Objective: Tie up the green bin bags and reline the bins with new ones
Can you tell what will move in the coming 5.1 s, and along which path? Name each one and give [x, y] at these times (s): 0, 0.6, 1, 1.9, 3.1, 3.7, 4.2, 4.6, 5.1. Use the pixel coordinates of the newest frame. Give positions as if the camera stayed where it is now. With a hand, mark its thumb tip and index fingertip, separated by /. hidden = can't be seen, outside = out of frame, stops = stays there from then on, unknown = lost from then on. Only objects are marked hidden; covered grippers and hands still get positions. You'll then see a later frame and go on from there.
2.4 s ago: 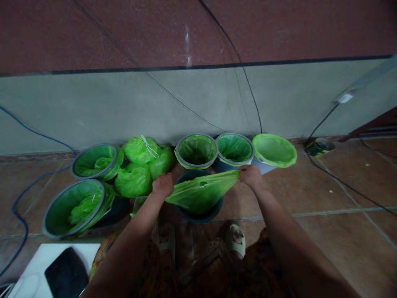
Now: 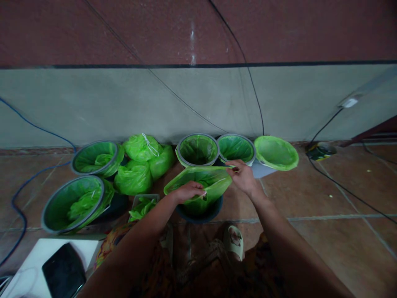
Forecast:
filled green drawstring bag: [200, 189] [197, 187] [199, 193] [201, 199] stops
left hand: [206, 194]/[205, 197] [199, 193]/[201, 197] [198, 189]/[197, 190] [192, 188]/[198, 189] [203, 185]/[207, 171] [208, 182]/[211, 187] [207, 180]/[208, 188] [201, 182]/[204, 184] [205, 178]/[209, 177]
right hand: [227, 171]/[224, 167] [203, 196]/[201, 198] [208, 179]/[210, 180] [209, 184]/[205, 182] [209, 170]/[210, 169] [221, 153]/[217, 156] [208, 173]/[209, 175] [205, 185]/[210, 191] [203, 180]/[202, 180]

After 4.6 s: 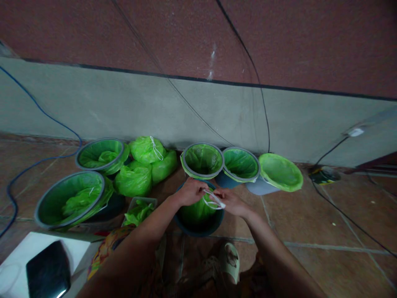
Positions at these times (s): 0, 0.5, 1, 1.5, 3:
left hand: [205, 193]/[208, 195] [210, 189]/[214, 189] [196, 186]/[198, 188] [209, 186]/[206, 191] [208, 191]/[214, 190]
right hand: [209, 197]/[214, 204] [208, 192]/[206, 192] [225, 189]/[223, 194] [213, 188]/[216, 197] [209, 193]/[209, 198]

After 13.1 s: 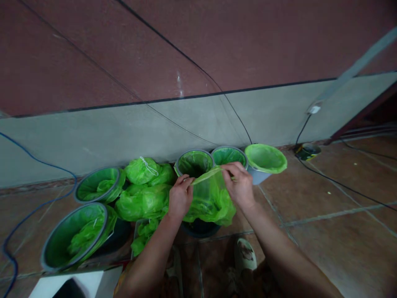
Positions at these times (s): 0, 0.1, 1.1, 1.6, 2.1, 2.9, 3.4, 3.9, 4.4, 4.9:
empty green bin liner: [208, 197] [215, 191] [218, 184] [212, 184] [200, 171] [187, 190] [184, 195] [184, 197] [194, 177] [200, 177]
left hand: [190, 185]/[196, 179] [186, 183]/[192, 178] [166, 175]/[164, 175] [156, 179]/[157, 170] [147, 188]/[152, 187] [162, 186]/[172, 191] [167, 192]/[168, 184] [147, 199]/[148, 184] [153, 185]/[152, 180] [154, 181]/[153, 178]
right hand: [225, 170]/[220, 170] [242, 161]/[238, 160] [280, 168]/[274, 162] [269, 166]/[269, 166] [254, 181]/[253, 187] [218, 210]/[217, 212] [219, 185]/[220, 182] [217, 186]/[211, 191] [243, 167]/[229, 171] [252, 169]/[255, 163]

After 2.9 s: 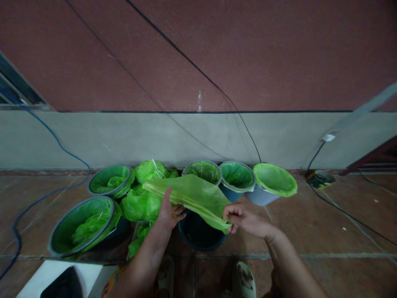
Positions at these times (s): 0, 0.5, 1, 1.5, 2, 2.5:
empty green bin liner: [195, 197] [193, 201] [194, 203] [205, 185] [210, 186] [208, 177]
left hand: [172, 190]/[180, 196] [180, 195]/[181, 188] [164, 198]/[165, 185] [168, 187]/[166, 182] [168, 184]/[167, 181] [170, 192]/[172, 175]
right hand: [224, 222]/[223, 224] [228, 197]/[228, 195] [225, 198]/[219, 202] [253, 183]/[239, 185] [262, 186]/[265, 181] [254, 198]/[253, 180]

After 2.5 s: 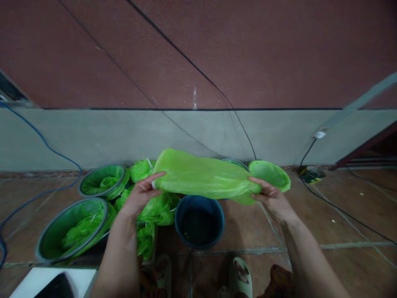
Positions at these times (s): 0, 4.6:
empty green bin liner: [203, 176] [194, 221]
left hand: [164, 192]/[166, 174] [181, 208]/[185, 211]
right hand: [250, 195]/[248, 178] [214, 230]/[209, 230]

